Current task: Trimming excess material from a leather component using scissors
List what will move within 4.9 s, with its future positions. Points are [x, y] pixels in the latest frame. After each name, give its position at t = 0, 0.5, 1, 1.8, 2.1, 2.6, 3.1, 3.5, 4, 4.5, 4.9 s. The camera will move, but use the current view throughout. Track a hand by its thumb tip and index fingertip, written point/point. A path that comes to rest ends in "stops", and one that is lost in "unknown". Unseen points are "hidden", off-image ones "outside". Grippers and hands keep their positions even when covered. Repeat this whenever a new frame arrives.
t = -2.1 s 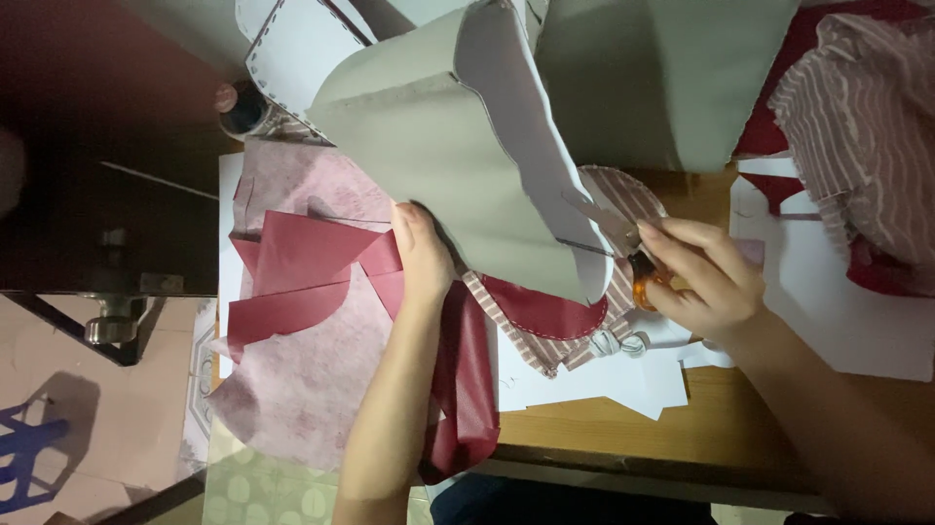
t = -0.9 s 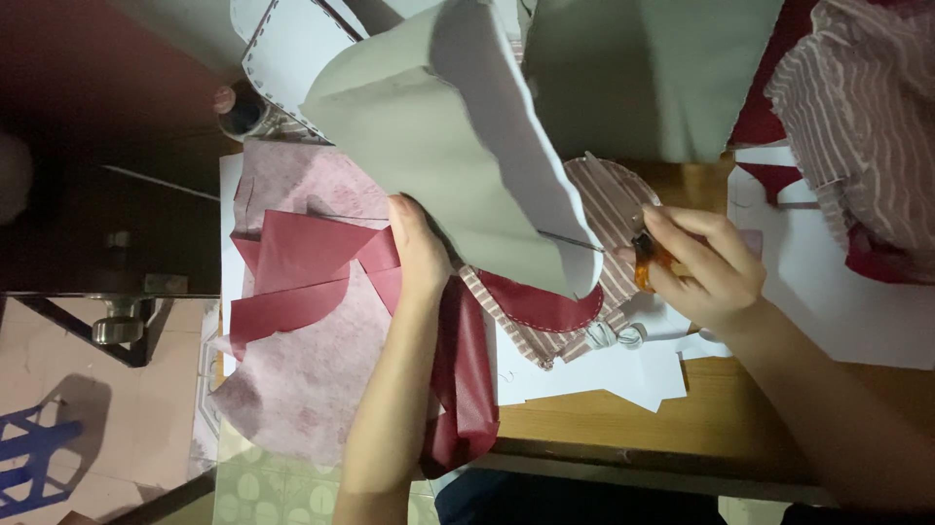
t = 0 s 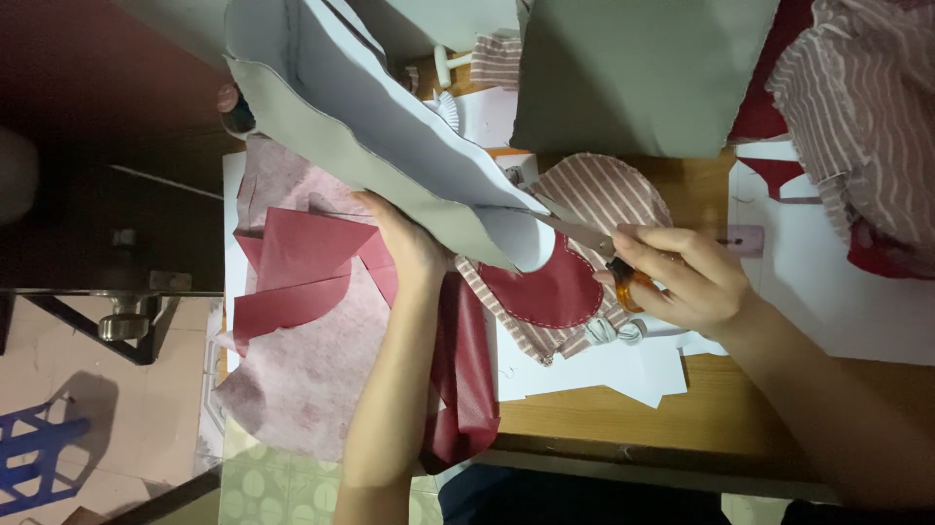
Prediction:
gray-green leather bag shell with white lining: [377, 139] [386, 137] [385, 132] [378, 139] [383, 145] [366, 157] [399, 144] [419, 137] [470, 128] [494, 113] [501, 114]
orange-handled scissors: [608, 255] [611, 253] [619, 239] [649, 216] [660, 210] [692, 202] [693, 214] [699, 215] [674, 223] [664, 210] [648, 202]
left hand: [395, 177]/[393, 153] [394, 175]/[395, 148] [387, 171]/[394, 141] [364, 180]/[388, 140] [351, 189]/[382, 143] [347, 192]/[385, 142] [356, 194]/[388, 142] [365, 184]/[396, 151] [417, 170]/[418, 185] [428, 171]/[427, 165] [448, 181]/[427, 155]
right hand: [630, 249]/[614, 245] [637, 244]/[618, 242] [625, 241]/[632, 243] [652, 227]/[655, 197] [643, 225]/[670, 188] [645, 226]/[709, 176] [654, 226]/[710, 181] [671, 232]/[730, 179] [665, 232]/[691, 198] [672, 226]/[673, 200] [650, 229]/[659, 196]

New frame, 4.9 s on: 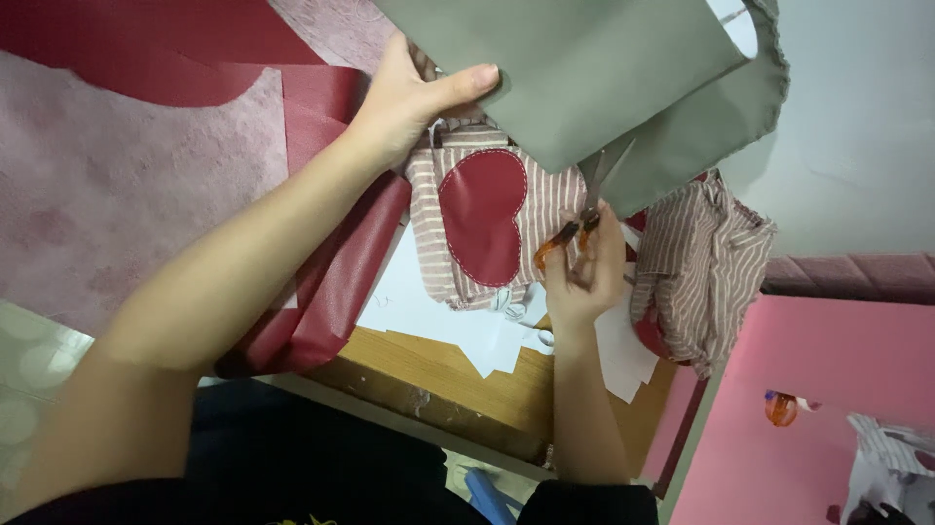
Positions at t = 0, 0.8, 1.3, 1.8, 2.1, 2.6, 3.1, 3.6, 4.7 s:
gray-green leather bag shell with white lining: [570, 61] [542, 53] [521, 44] [511, 41] [517, 48] [518, 54] [522, 59] [541, 68] [551, 84]
orange-handled scissors: [587, 214] [573, 217] [565, 215] [563, 214] [568, 215] [566, 223] [562, 227] [562, 231] [563, 240]
left hand: [490, 74]/[456, 29] [473, 61]/[479, 32] [466, 54]/[484, 52] [464, 53]/[477, 43] [469, 63]/[483, 47] [472, 79]/[483, 66] [475, 98]/[489, 70] [484, 116]/[501, 75] [500, 145]/[508, 95]
right hand: [567, 235]/[606, 215] [557, 242]/[594, 219] [558, 238]/[589, 216] [558, 239]/[586, 219] [561, 238]/[593, 219] [562, 238]/[588, 223] [560, 239]/[584, 227] [561, 239]/[587, 227] [547, 240]/[586, 233]

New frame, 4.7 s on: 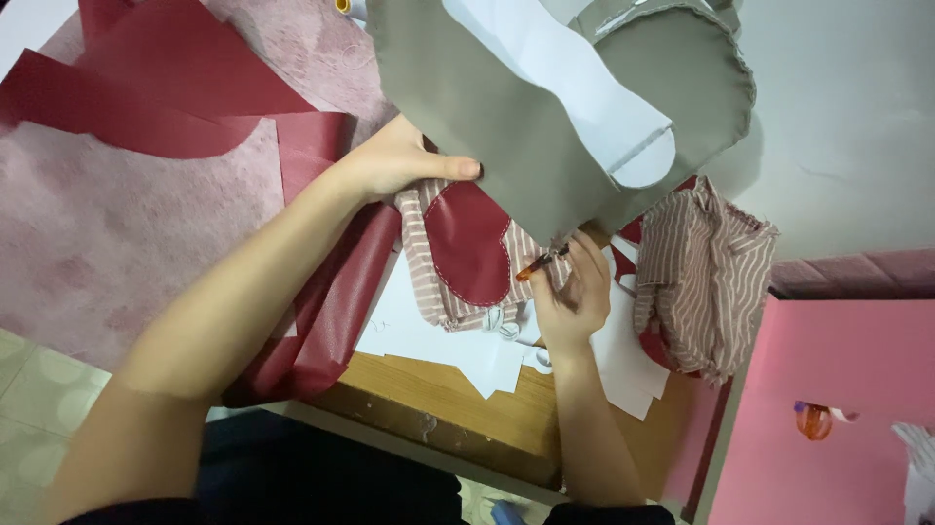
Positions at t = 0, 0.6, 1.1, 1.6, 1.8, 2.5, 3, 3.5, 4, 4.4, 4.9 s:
gray-green leather bag shell with white lining: [523, 109] [526, 115] [523, 126] [520, 132] [522, 133] [523, 137] [519, 128] [489, 63] [491, 68] [507, 81] [513, 84]
orange-handled scissors: [552, 255] [562, 258] [574, 261] [576, 267] [578, 267] [582, 268] [585, 267] [558, 255] stops
left hand: [479, 169]/[485, 123] [485, 180]/[492, 127] [488, 191]/[493, 131] [488, 195]/[491, 138] [489, 196]/[492, 137] [490, 200]/[494, 132] [487, 188]/[487, 134] [453, 145]/[439, 113] [457, 134]/[451, 93] [467, 155]/[466, 104] [470, 154]/[472, 118]
right hand: [538, 257]/[573, 247] [530, 261]/[579, 255] [533, 264]/[586, 257] [540, 265]/[581, 264] [539, 267]/[586, 267] [550, 262]/[583, 264] [559, 261]/[602, 261] [556, 253]/[579, 244] [540, 253]/[576, 238] [547, 262]/[590, 244] [542, 257]/[589, 243]

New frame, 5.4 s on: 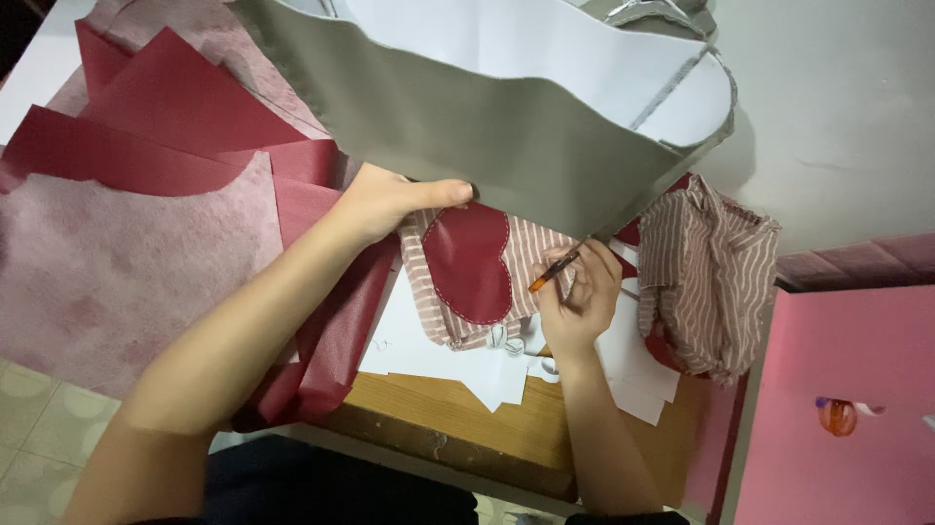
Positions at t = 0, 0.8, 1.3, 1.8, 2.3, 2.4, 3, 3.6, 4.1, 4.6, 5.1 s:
gray-green leather bag shell with white lining: [497, 105] [498, 111] [500, 145] [506, 141] [482, 146] [479, 147] [475, 155] [486, 169] [479, 162] [444, 112] [385, 50]
orange-handled scissors: [564, 261] [565, 263] [561, 278] [562, 273] [565, 269] [564, 269] [575, 269] [581, 268] [584, 275] [587, 268] [538, 268]
left hand: [470, 189]/[467, 153] [472, 197]/[470, 163] [483, 217]/[482, 172] [479, 205]/[474, 167] [478, 199]/[464, 164] [479, 202]/[467, 165] [485, 213]/[463, 175] [486, 224]/[462, 185] [475, 224]/[460, 185] [440, 191]/[428, 171] [376, 152]/[391, 122]
right hand: [540, 265]/[587, 251] [532, 273]/[579, 253] [529, 268]/[578, 257] [536, 266]/[587, 258] [538, 265]/[589, 253] [537, 266]/[587, 253] [539, 267]/[591, 265] [539, 269]/[591, 260] [546, 273]/[590, 263] [544, 278]/[592, 254] [532, 271]/[557, 247]

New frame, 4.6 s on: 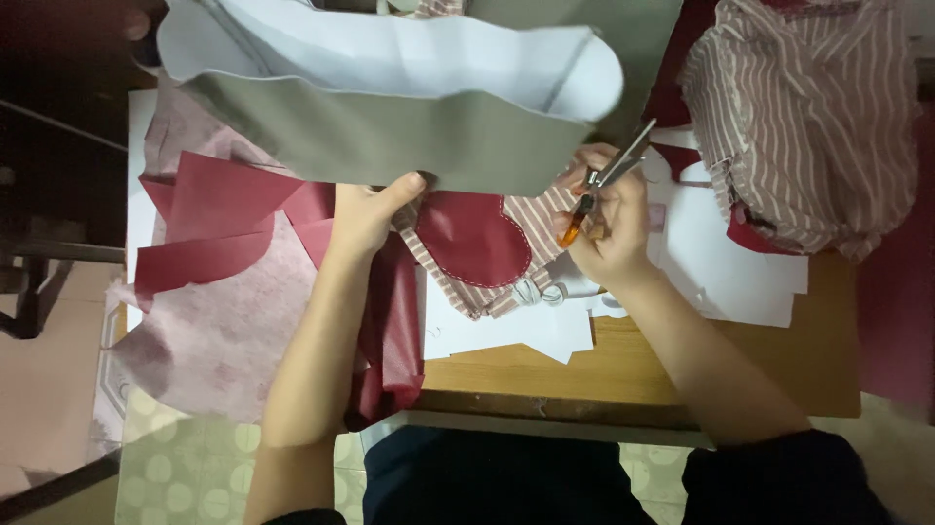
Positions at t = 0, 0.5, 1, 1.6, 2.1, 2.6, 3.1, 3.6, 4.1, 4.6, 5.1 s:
gray-green leather bag shell with white lining: [392, 99] [330, 70] [320, 72] [334, 100] [337, 101] [336, 96] [342, 84] [349, 70] [365, 58] [381, 66] [391, 72]
orange-handled scissors: [596, 184] [543, 206] [536, 202] [538, 202] [541, 198] [542, 198] [542, 202] [571, 200] [554, 220] [552, 214] [556, 209]
left hand: [423, 174]/[408, 160] [365, 164]/[373, 128] [344, 152]/[391, 123] [405, 148]/[407, 140] [395, 166]/[403, 142] [395, 172]/[383, 116] [400, 166]/[385, 123] [397, 163]/[376, 123] [401, 148]/[381, 110] [424, 164]/[392, 129] [416, 171]/[388, 135]
right hand: [553, 214]/[594, 167] [543, 211]/[549, 178] [548, 211]/[542, 177] [552, 212]/[547, 180] [554, 208]/[548, 181] [553, 208]/[545, 180] [542, 231]/[548, 192] [538, 246]/[552, 191] [525, 262]/[534, 206] [523, 256]/[538, 198] [525, 256]/[535, 198]

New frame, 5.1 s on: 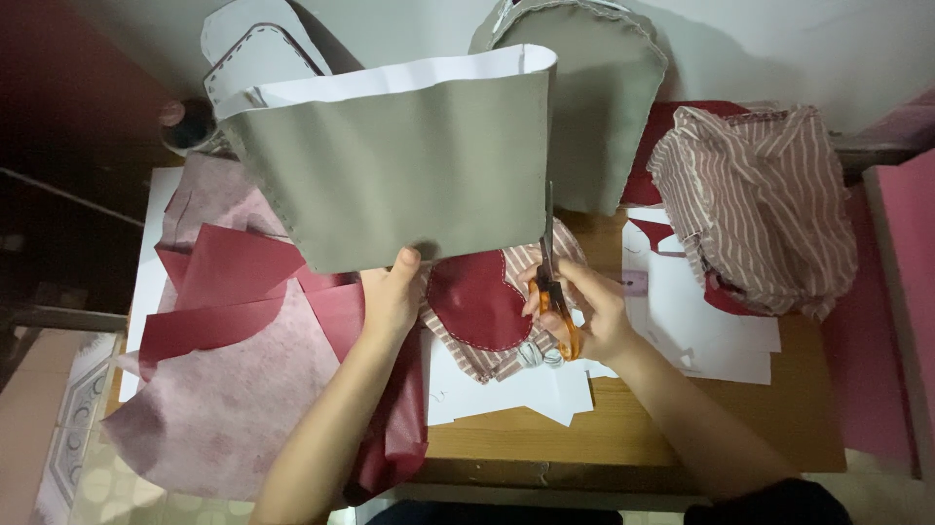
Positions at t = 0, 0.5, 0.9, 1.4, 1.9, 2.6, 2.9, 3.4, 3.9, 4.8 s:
gray-green leather bag shell with white lining: [402, 160] [393, 160] [410, 151] [404, 158] [406, 162] [404, 161] [404, 163] [409, 166] [420, 176] [421, 186]
left hand: [421, 245]/[395, 212] [419, 253]/[400, 223] [434, 241]/[403, 206] [437, 249]/[408, 219] [447, 256]/[422, 227] [435, 259]/[410, 225] [431, 266]/[410, 234] [435, 262]/[409, 226] [445, 270]/[430, 241] [446, 276]/[434, 252]
right hand: [525, 322]/[532, 270] [530, 324]/[527, 268] [529, 312]/[535, 262] [527, 308]/[539, 260] [523, 310]/[537, 260] [523, 312]/[537, 266] [525, 311]/[537, 265] [525, 306]/[540, 264] [533, 304]/[548, 258] [539, 299]/[561, 254]

